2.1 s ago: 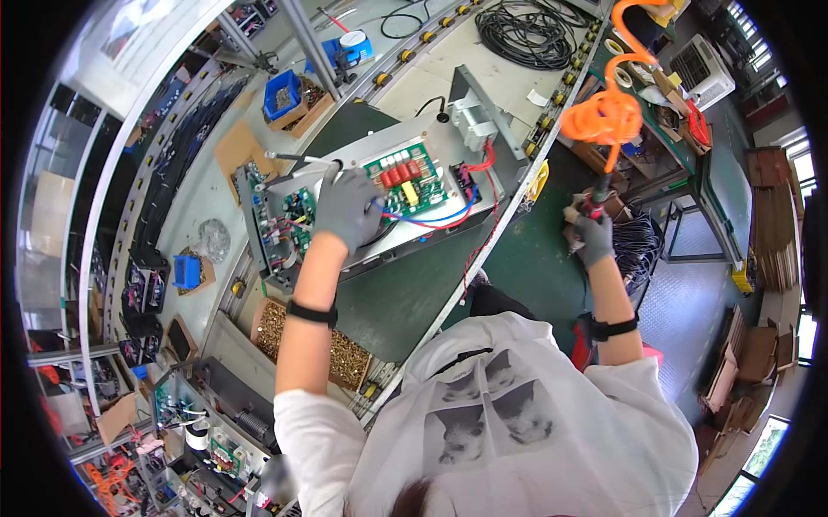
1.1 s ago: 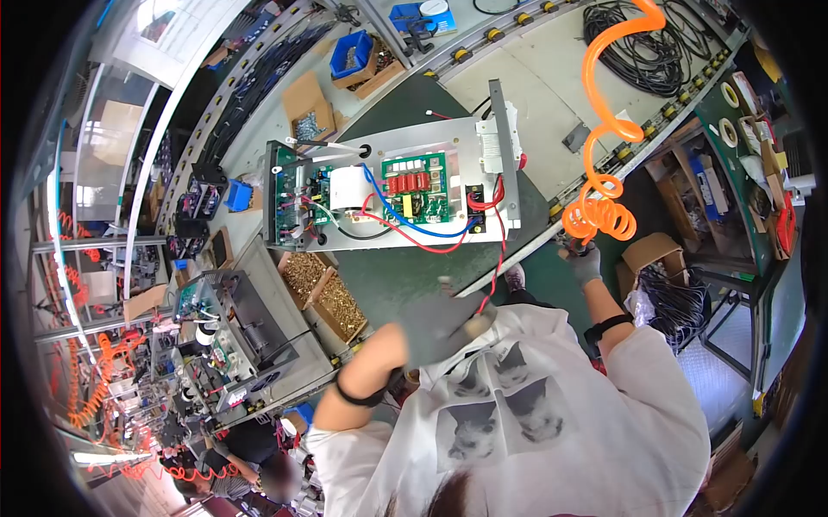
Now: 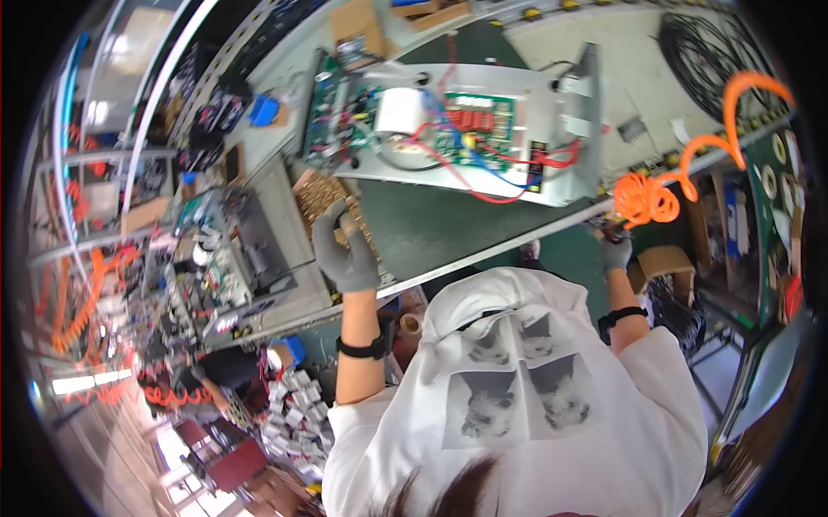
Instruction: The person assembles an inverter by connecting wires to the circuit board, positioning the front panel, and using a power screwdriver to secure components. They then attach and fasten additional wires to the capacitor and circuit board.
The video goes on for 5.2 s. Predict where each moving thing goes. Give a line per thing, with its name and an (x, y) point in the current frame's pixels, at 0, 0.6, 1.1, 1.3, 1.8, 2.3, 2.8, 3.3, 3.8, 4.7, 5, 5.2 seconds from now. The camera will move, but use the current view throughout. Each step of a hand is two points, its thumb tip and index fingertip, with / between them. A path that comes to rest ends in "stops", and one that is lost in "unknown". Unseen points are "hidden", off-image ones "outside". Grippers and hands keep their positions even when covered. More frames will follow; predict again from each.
inverter chassis with circuit boards: (446, 129) (446, 129) (446, 129) (446, 129) (446, 129) (446, 129) (446, 129) (446, 129) (446, 129) (488, 80) (484, 82) (481, 81)
long red lead with white plugs: hidden hidden hidden hidden hidden (386, 159) (296, 156) (460, 209) (410, 197) hidden hidden hidden
left hand: (352, 219)/(348, 205) (404, 258)/(387, 253) (371, 201)/(367, 195) (373, 196)/(372, 192) (326, 176)/(327, 164) (374, 159)/(373, 152) (325, 210)/(324, 201) (423, 252)/(422, 243) (390, 225)/(390, 210) (421, 133)/(433, 146) stops
right hand: (599, 235)/(610, 229) (477, 255)/(473, 233) (488, 250)/(501, 209) (507, 246)/(517, 206) (504, 246)/(512, 206) (490, 249)/(496, 212) (374, 204)/(359, 174) (432, 209)/(435, 205) (415, 197)/(416, 191) (433, 90)/(428, 87) (435, 95)/(434, 93) (435, 93)/(437, 89)

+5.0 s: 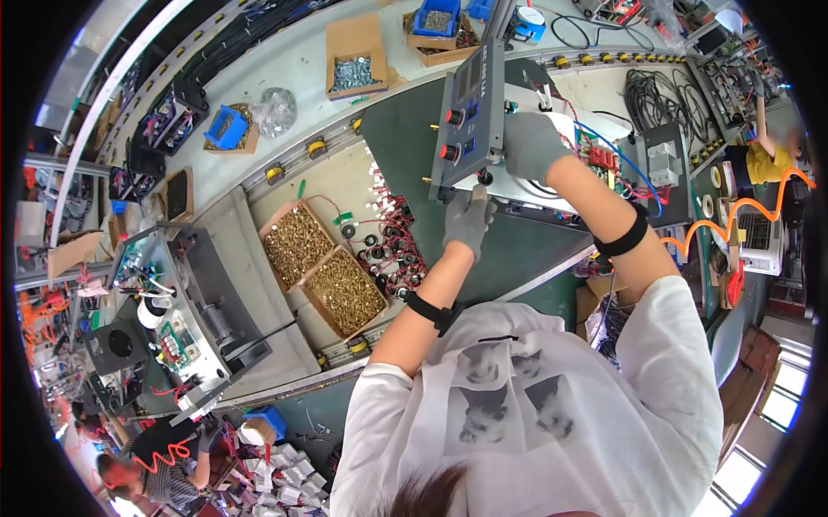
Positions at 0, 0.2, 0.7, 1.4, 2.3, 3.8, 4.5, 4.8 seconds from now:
inverter chassis with circuit boards: (563, 149) (563, 147) (546, 156) (543, 165) (560, 162) (560, 160) (546, 162) (544, 161)
long red lead with white plugs: hidden hidden hidden hidden (570, 207) (548, 147) hidden hidden
left hand: (483, 185)/(483, 201) (483, 184)/(484, 199) (483, 183)/(487, 199) (482, 183)/(487, 197) (538, 232)/(543, 233) (538, 199)/(533, 209) (536, 198)/(532, 205) (536, 199)/(530, 202)
right hand: (515, 152)/(510, 147) (515, 149)/(512, 144) (513, 143)/(509, 137) (513, 147)/(515, 143) (593, 229)/(580, 231) (618, 196)/(613, 194) (614, 194)/(611, 192) (606, 193)/(604, 193)

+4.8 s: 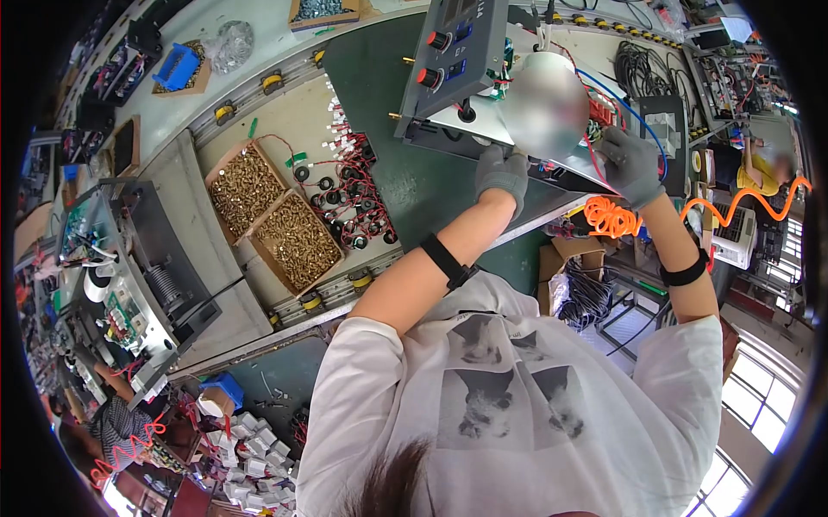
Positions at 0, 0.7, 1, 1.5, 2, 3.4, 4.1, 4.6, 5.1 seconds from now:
inverter chassis with circuit boards: (533, 106) (557, 100) (550, 98) (587, 135) (516, 126) (521, 125) (500, 124) (497, 117) (489, 120)
black sleeved cable: hidden (623, 81) (623, 81) (623, 81) hidden (509, 126) (542, 182) (549, 189) (554, 190)
left hand: (521, 147)/(512, 149) (448, 97)/(452, 118) (435, 28)/(433, 38) (503, 262)/(479, 264) (348, 47)/(354, 73) (476, 224)/(477, 210) (477, 242)/(486, 227) (457, 223)/(454, 215) (457, 226)/(447, 210)
right hand: (603, 150)/(601, 149) (681, 138)/(684, 109) (672, 178)/(646, 184) (583, 301)/(556, 284) (464, 255)/(470, 223) (622, 65)/(613, 52) (610, 106)/(603, 103) (608, 104)/(602, 103) (603, 107)/(598, 110)

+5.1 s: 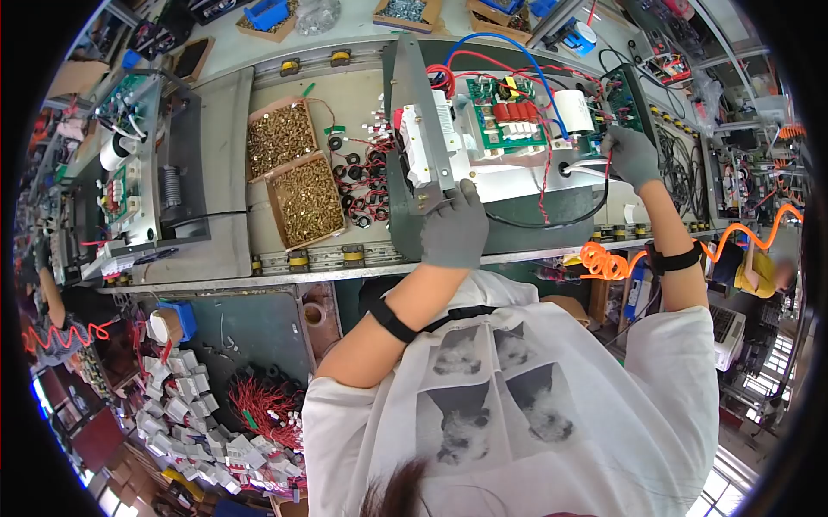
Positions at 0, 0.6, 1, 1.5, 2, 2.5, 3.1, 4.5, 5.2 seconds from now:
black sleeved cable: (556, 224) (539, 177) (540, 178) (541, 178) (545, 175) (546, 155) (518, 165) (574, 154) (509, 153)
white sleeved cable with black tip: (586, 164) hidden hidden hidden hidden hidden hidden (599, 205) (610, 205)
left hand: (464, 205)/(460, 187) (457, 203)/(452, 193) (459, 204)/(453, 189) (461, 204)/(453, 190) (462, 207)/(454, 191) (472, 192)/(469, 181) (580, 172)/(585, 157) (588, 187)/(601, 186) (548, 164)/(566, 143)
right hand: (614, 145)/(610, 147) (620, 147)/(615, 148) (614, 152)/(613, 150) (608, 153)/(608, 154) (610, 153)/(608, 149) (611, 159)/(609, 155) (605, 210)/(606, 202) (542, 179)/(538, 171) (602, 197)/(605, 180)

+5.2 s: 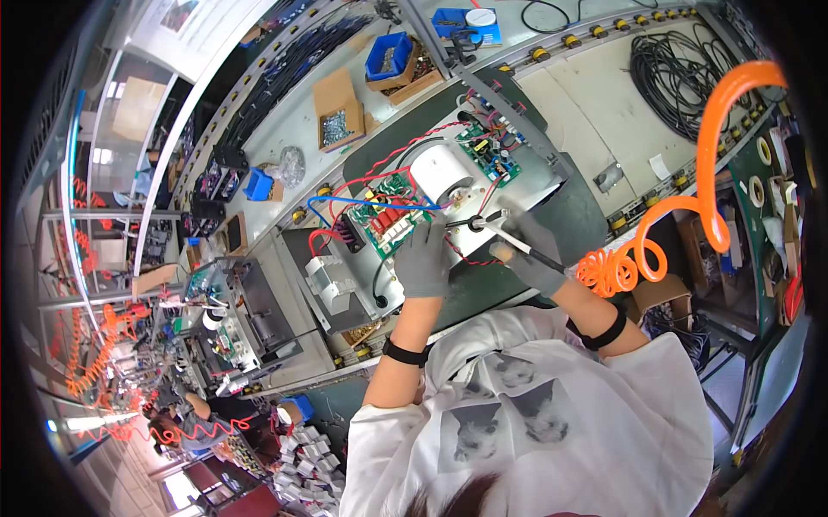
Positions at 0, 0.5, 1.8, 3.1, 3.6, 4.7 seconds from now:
twisted red wire with white connector: (479, 262) (457, 258) hidden hidden (483, 281) (445, 241)
black sleeved cable: (386, 262) (406, 255) stops
white sleeved cable with black tip: (517, 243) (524, 226) (524, 226) (525, 229) (478, 190) (521, 220)
black ring coil: hidden hidden (367, 254) (547, 269) (503, 158) (480, 229)
left hand: (438, 239)/(442, 211) (405, 320)/(406, 304) (362, 268)/(357, 260) (484, 234)/(482, 215) (464, 239)/(467, 228) (472, 281)/(471, 259)
right hand: (498, 244)/(499, 220) (451, 294)/(452, 288) (439, 315)/(421, 307) (536, 291)/(531, 273) (503, 194)/(509, 178) (474, 267)/(456, 238)

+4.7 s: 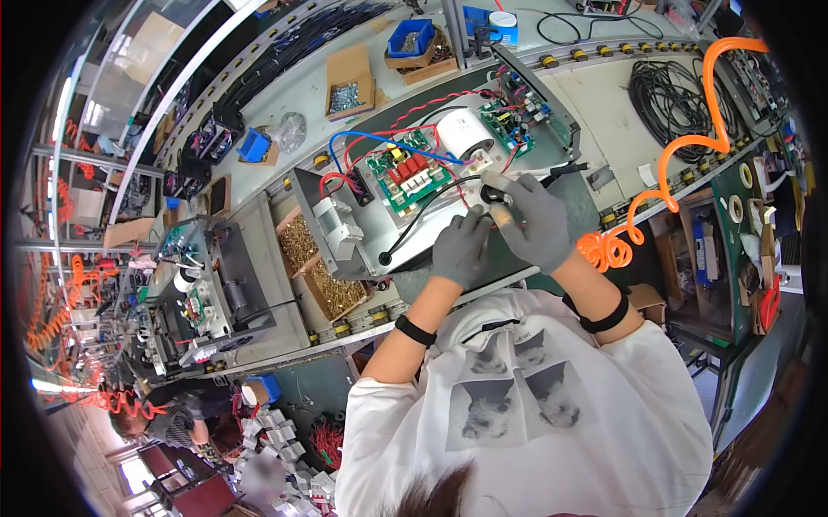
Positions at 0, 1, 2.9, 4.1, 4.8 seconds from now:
red pneumatic screwdriver: hidden hidden (575, 276) (625, 239) (576, 220)
white sleeved cable with black tip: (543, 178) hidden (511, 214) stops
left hand: (485, 240)/(487, 218) (435, 178)/(423, 178) (351, 280)/(352, 282) (385, 306)/(396, 288) (467, 263)/(493, 263)
right hand: (506, 208)/(495, 175) (486, 202)/(486, 187) (565, 278)/(578, 274) (690, 237)/(642, 173) (654, 209)/(600, 155)

